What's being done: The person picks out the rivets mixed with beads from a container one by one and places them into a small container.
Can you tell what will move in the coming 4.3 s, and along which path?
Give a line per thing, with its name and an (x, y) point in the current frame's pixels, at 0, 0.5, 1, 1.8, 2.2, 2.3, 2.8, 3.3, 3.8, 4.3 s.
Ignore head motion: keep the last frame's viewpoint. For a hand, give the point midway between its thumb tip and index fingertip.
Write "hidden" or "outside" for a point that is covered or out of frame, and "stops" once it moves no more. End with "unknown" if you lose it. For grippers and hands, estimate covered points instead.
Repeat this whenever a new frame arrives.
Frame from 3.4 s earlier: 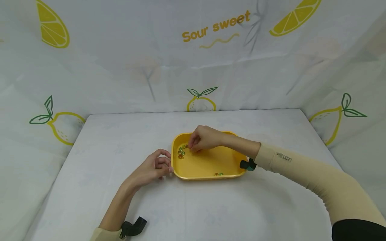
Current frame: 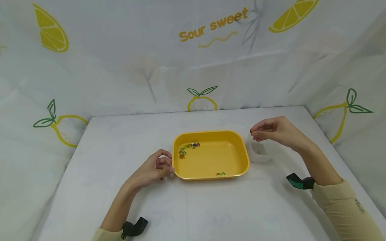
small metal rivet: (252, 132) (252, 131) (258, 136) (260, 141) (259, 152) stops
right hand: (259, 134) (259, 134) (267, 137) (268, 142) (266, 142) (266, 141) (256, 135) (237, 134) (221, 135) (209, 138)

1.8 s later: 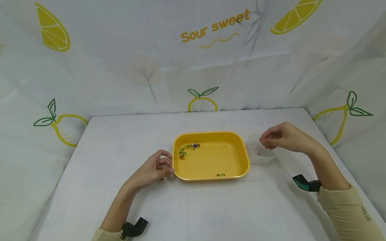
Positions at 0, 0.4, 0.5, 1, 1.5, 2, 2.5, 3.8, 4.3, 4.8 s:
small metal rivet: (261, 142) (260, 153) (260, 153) (260, 153) (260, 153) (260, 153) (260, 153) hidden hidden hidden
right hand: (268, 144) (266, 143) (266, 143) (256, 136) (238, 135) (221, 136) (209, 139) (189, 155) (188, 159) (189, 160)

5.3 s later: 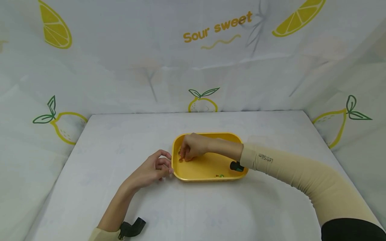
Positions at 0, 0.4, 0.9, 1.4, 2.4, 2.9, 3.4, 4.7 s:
small metal rivet: hidden hidden hidden hidden hidden (186, 162) (190, 157) (216, 141)
right hand: (189, 160) (191, 160) (192, 159) (192, 160) (190, 163) (191, 164) (194, 158) (222, 143)

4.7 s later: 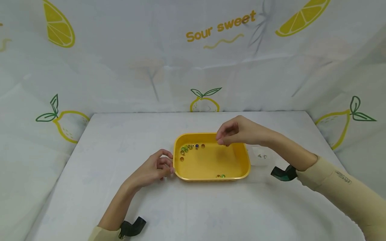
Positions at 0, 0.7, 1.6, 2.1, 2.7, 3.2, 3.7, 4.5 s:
small metal rivet: (218, 141) (244, 137) (264, 142) (266, 142) (268, 142) (254, 150) stops
right hand: (224, 143) (250, 139) (272, 143) (275, 143) (276, 144) (276, 145) (271, 144) (256, 136)

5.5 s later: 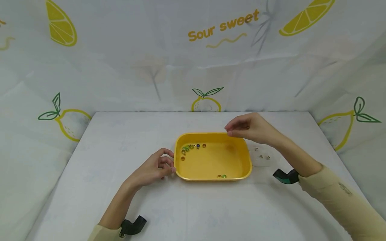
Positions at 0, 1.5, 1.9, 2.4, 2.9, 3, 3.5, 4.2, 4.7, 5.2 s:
right hand: (233, 133) (201, 143) (196, 149) (192, 153) (190, 155) (190, 156) (190, 156) (189, 158) (190, 158) (193, 154)

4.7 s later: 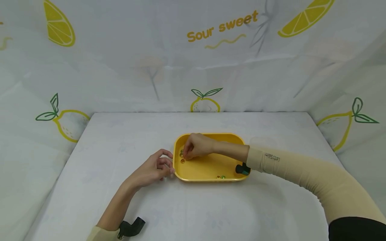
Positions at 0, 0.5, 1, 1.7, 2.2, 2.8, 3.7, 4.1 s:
small metal rivet: (183, 157) (186, 153) (191, 148) (205, 141) (216, 138) (238, 135) (263, 138) (267, 141)
right hand: (189, 159) (192, 155) (197, 149) (212, 144) (223, 141) (244, 136) (271, 141) (276, 143)

